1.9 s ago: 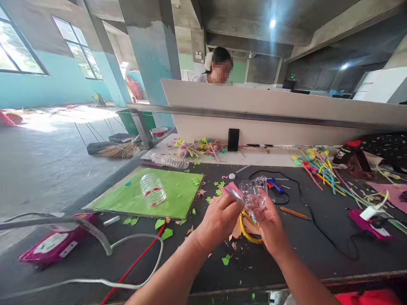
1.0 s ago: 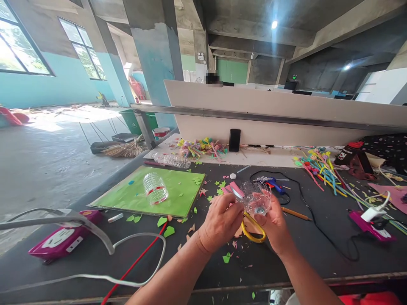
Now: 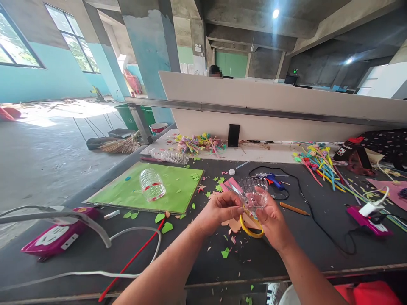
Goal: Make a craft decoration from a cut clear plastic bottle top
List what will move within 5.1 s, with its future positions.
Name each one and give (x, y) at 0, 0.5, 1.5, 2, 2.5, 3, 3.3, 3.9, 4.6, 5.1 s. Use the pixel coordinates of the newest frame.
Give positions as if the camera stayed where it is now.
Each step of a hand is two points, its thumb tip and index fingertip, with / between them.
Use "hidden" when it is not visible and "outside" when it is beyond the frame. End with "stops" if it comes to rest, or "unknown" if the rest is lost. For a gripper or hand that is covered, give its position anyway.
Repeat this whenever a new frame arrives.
cut clear plastic bottle top: (254, 197) (255, 195) (254, 194) (253, 195) (257, 191) (253, 194) (249, 198) (248, 197) (268, 243) (269, 247)
left hand: (244, 212)/(240, 209) (245, 204)/(244, 206) (238, 194)/(234, 198) (247, 203)/(239, 207) (241, 196)/(241, 202) (255, 216)/(254, 197) (255, 218)/(252, 196) (254, 217)/(246, 197) (258, 261)/(264, 230) (256, 264)/(265, 226)
right hand: (258, 208)/(257, 189) (259, 205)/(255, 188) (260, 205)/(255, 189) (259, 206)/(252, 190) (265, 203)/(262, 184) (249, 208)/(264, 184) (248, 211)/(261, 186) (252, 214)/(266, 185) (274, 230)/(262, 215) (266, 221)/(263, 224)

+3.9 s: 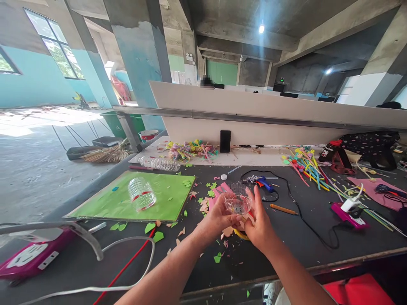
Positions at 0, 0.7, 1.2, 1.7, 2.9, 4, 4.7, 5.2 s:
cut clear plastic bottle top: (238, 201) (257, 243) (258, 247) (258, 245) (242, 196) (248, 194) (247, 194) (249, 197)
left hand: (244, 218)/(236, 200) (248, 261)/(254, 231) (247, 265)/(255, 227) (249, 260)/(254, 229) (242, 213)/(237, 194) (237, 211)/(234, 199) (237, 211)/(235, 215) (236, 210)/(237, 209)
right hand: (243, 216)/(255, 188) (261, 230)/(250, 216) (255, 222)/(252, 225) (254, 219)/(249, 213) (247, 208)/(244, 194) (244, 209)/(242, 200) (241, 210)/(240, 199) (246, 207)/(250, 195)

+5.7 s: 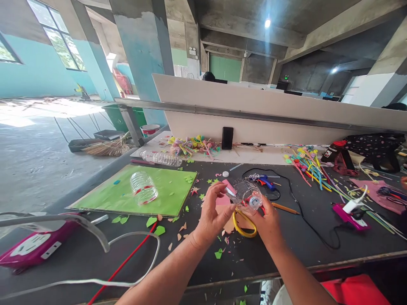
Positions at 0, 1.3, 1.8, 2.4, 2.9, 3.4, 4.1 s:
cut clear plastic bottle top: hidden (240, 215) (249, 193) (254, 190) (248, 192) (248, 194) (251, 190)
left hand: (233, 205)/(228, 187) (231, 195)/(231, 196) (221, 187)/(228, 186) (232, 196)/(235, 197) (233, 200)/(235, 200) (245, 209)/(244, 205) (244, 218)/(240, 214)

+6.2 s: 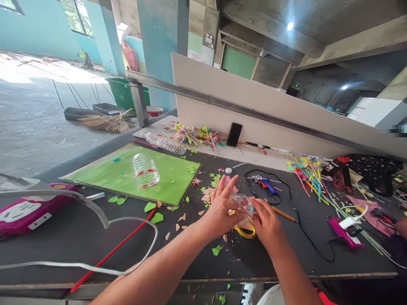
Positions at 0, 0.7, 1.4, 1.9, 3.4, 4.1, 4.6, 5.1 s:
cut clear plastic bottle top: (242, 209) (235, 206) (235, 208) (234, 208) (264, 220) (254, 230) (253, 215) (250, 216)
left hand: (243, 215)/(245, 214) (241, 216)/(241, 214) (241, 217)/(238, 219) (241, 218)/(239, 219) (246, 232)/(247, 184) (257, 229)/(261, 216) (241, 207)/(249, 200) (231, 206)/(245, 198)
right hand: (256, 212)/(249, 198) (248, 217)/(244, 202) (249, 217)/(245, 203) (246, 218)/(243, 204) (252, 217)/(251, 202) (247, 221)/(257, 202) (261, 212)/(263, 206) (253, 223)/(245, 220)

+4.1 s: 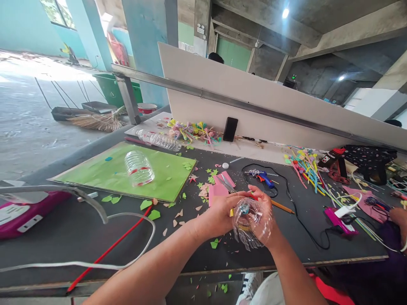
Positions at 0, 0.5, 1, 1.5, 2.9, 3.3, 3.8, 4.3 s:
cut clear plastic bottle top: (251, 222) (249, 208) (247, 209) (247, 216) (247, 210) (245, 213) (247, 210) (239, 188)
left hand: (253, 221)/(257, 208) (238, 200)/(246, 193) (228, 200)/(241, 192) (232, 209)/(244, 197) (241, 208)/(246, 206) (236, 208)/(245, 207) (235, 208)/(243, 206) (243, 212)/(244, 201)
right hand: (244, 214)/(253, 195) (257, 205)/(259, 198) (249, 216)/(242, 213) (241, 218)/(237, 213) (266, 230)/(247, 213) (266, 228)/(247, 209) (260, 230)/(238, 213) (275, 213)/(281, 190)

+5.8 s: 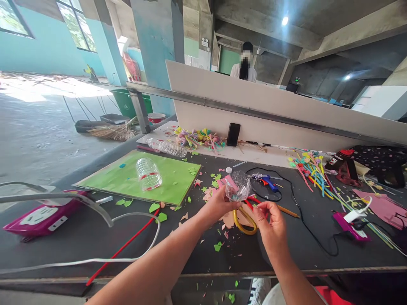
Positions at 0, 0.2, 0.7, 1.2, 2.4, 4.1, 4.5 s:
cut clear plastic bottle top: (237, 186) (229, 181) (216, 173) (231, 182) hidden (203, 175) (203, 175)
blue hot glue gun: (268, 182) (268, 182) (268, 182) (268, 182) (268, 182) (267, 181) (278, 173)
left hand: (244, 206)/(239, 194) (238, 199)/(235, 191) (224, 184)/(224, 182) (237, 198)/(239, 194) unknown
right hand: (255, 207)/(257, 209) (264, 202)/(264, 203) (262, 201)/(261, 202) (243, 207)/(244, 202) (270, 202)/(268, 197) (271, 186)/(272, 183) (279, 177)/(278, 177)

